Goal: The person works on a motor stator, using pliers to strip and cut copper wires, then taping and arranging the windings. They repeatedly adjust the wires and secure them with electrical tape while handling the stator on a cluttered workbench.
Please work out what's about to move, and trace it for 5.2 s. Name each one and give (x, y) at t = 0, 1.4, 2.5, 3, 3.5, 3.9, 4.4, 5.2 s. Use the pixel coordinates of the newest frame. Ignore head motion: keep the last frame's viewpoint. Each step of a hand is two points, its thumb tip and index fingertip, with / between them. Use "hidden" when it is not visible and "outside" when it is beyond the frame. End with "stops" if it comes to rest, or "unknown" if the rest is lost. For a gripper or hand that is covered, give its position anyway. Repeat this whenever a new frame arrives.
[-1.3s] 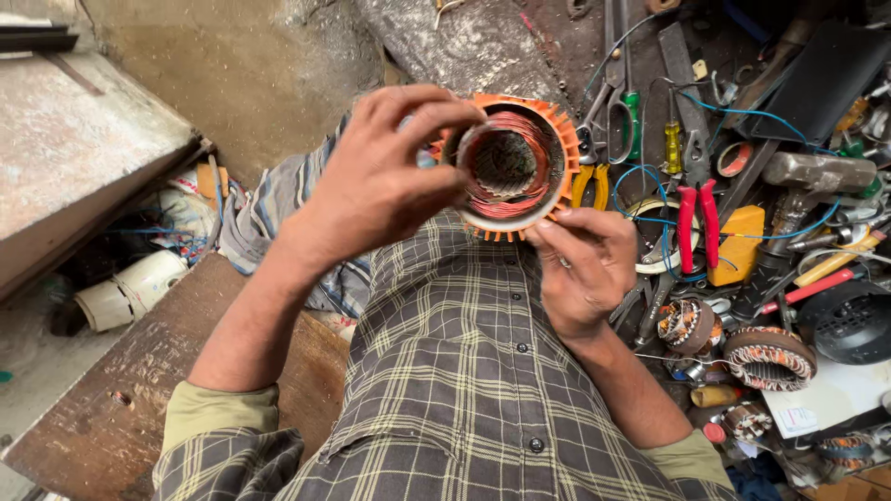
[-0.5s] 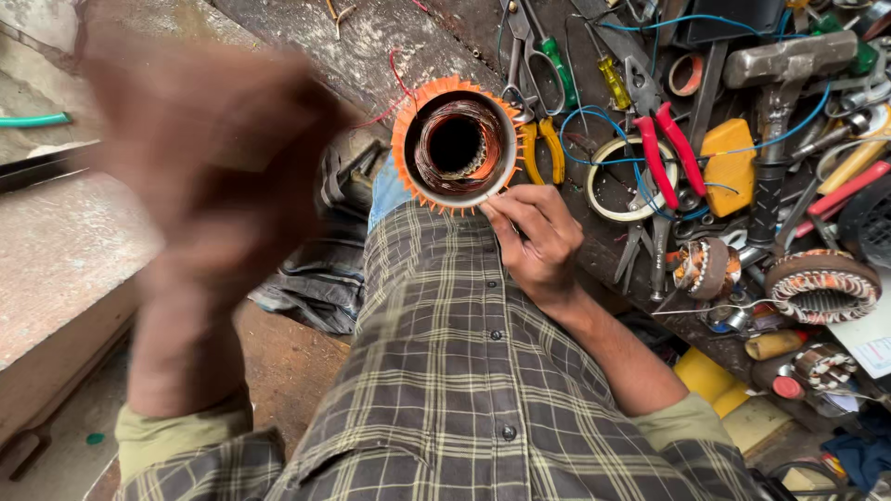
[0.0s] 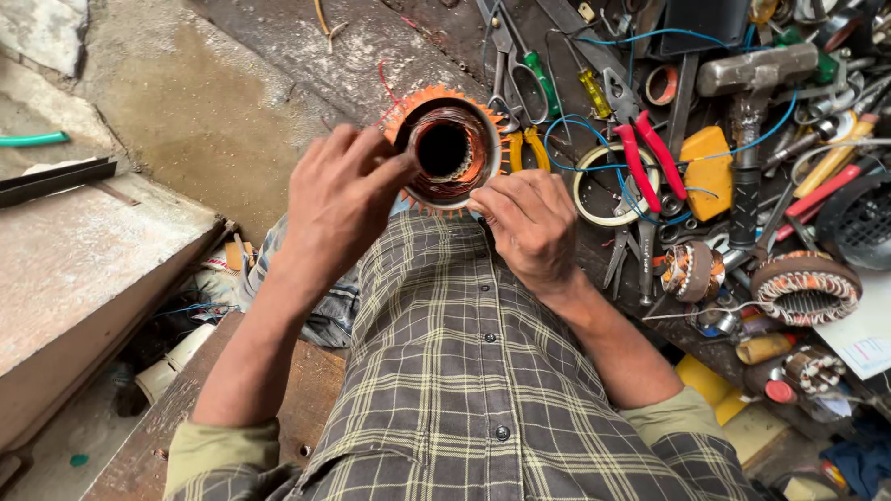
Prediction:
orange finned motor stator with copper windings: (443, 149) (438, 150) (424, 147) (416, 145) (420, 145) (422, 149) (416, 145) (416, 141)
large metal scissors: (507, 53) (507, 53) (507, 53) (507, 53) (507, 53) (503, 71) (599, 207) (550, 270)
left hand: (405, 181)/(403, 169) (461, 209)/(481, 194) (460, 203)/(450, 197) (463, 193)/(462, 181) (468, 197)/(461, 184) (466, 195)/(459, 185) (468, 201)/(478, 189) (471, 198)/(475, 188)
right hand: (472, 205)/(480, 194) (504, 226)/(511, 228) (624, 131)/(627, 149) (537, 137)/(549, 135) (482, 116)/(501, 71) (509, 109)/(520, 74) (565, 247)/(552, 212) (508, 288)/(534, 223)

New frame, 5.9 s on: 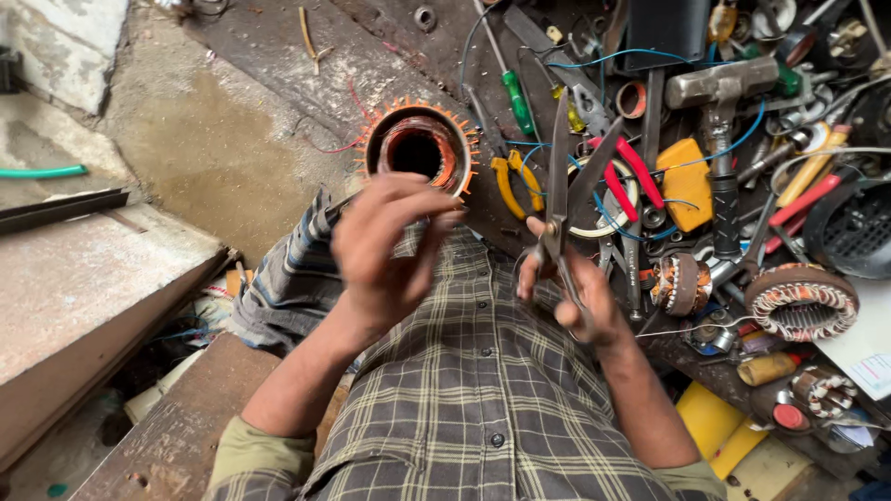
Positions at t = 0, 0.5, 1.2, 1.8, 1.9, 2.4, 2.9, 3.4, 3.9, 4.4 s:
orange finned motor stator with copper windings: (418, 153) (418, 153) (418, 153) (441, 166) (443, 166) (448, 165) (445, 167) (508, 186) stops
large metal scissors: (557, 234) (566, 248) (727, 220) (528, 197) (509, 216) (485, 213) (508, 220) (591, 243) (633, 291) (638, 291)
steel sledge hammer with black grip: (721, 107) (721, 107) (721, 107) (721, 107) (721, 107) (721, 107) (721, 107) (721, 107) (546, 3) outside
left hand: (458, 217)/(446, 194) (528, 279)/(534, 237) (453, 273)/(475, 254) (451, 224)/(462, 206) (457, 224)/(463, 207) (463, 226)/(465, 211) (458, 227)/(468, 216) (481, 156)/(483, 126) (490, 24)/outside outside
right hand: (570, 322)/(533, 226) (662, 335)/(646, 266) (648, 186)/(628, 167) (486, 224)/(502, 196) (476, 239)/(486, 201) (471, 237)/(481, 204) (483, 251)/(507, 233) (547, 254)/(558, 234) (594, 284)/(588, 283) (600, 280)/(592, 281)

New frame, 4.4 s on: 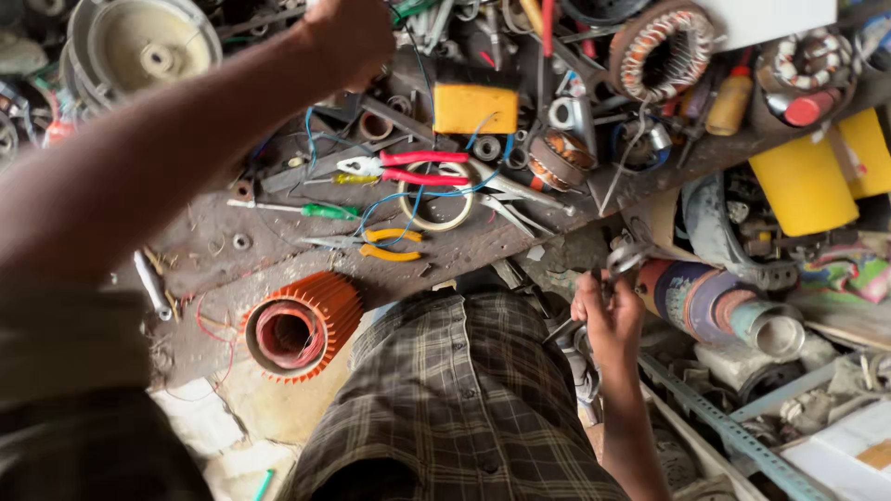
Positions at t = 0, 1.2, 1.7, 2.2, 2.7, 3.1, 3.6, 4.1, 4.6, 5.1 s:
orange finned motor stator with copper windings: (299, 327) (299, 327) (299, 327) (299, 327) (452, 223) (462, 220) (447, 227) (430, 234) (427, 237) (437, 230)
large metal scissors: (601, 285) (562, 288) (562, 273) (561, 232) (519, 169) (538, 186) (553, 234) (496, 252) (555, 262) (562, 229)
steel sledge hammer with black grip: (341, 28) (51, 23) hidden hidden hidden hidden hidden hidden hidden hidden
left hand: (366, 88)/(366, 71) outside unknown
right hand: (585, 279)/(581, 282) (540, 287)/(545, 284) (537, 276)/(550, 266) (531, 248)/(546, 232) (510, 234)/(501, 229) (530, 251)/(528, 224) (519, 241)/(534, 231) (465, 264)/(485, 259) (510, 257)/(525, 265) (508, 256)/(509, 242)

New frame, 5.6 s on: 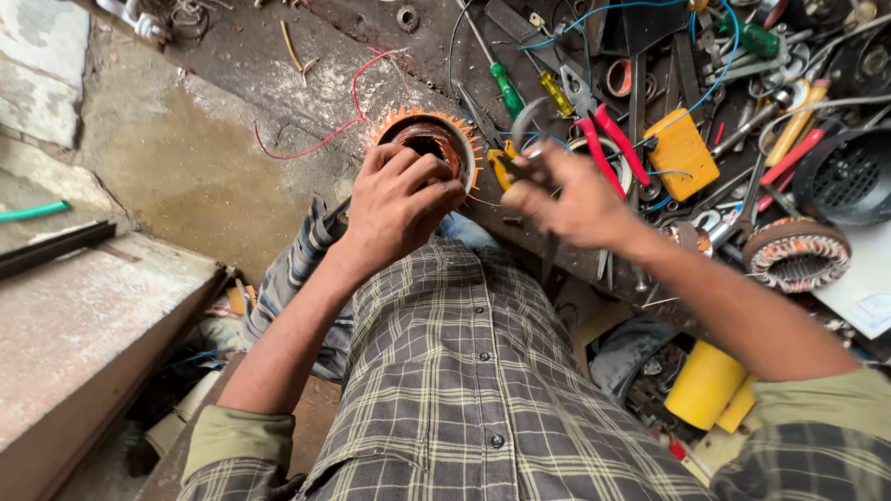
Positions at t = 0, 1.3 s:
orange finned motor stator with copper windings: (425, 156) (408, 171)
large metal scissors: (540, 181) (575, 110)
right hand: (504, 193)/(514, 186) (526, 193)/(539, 165)

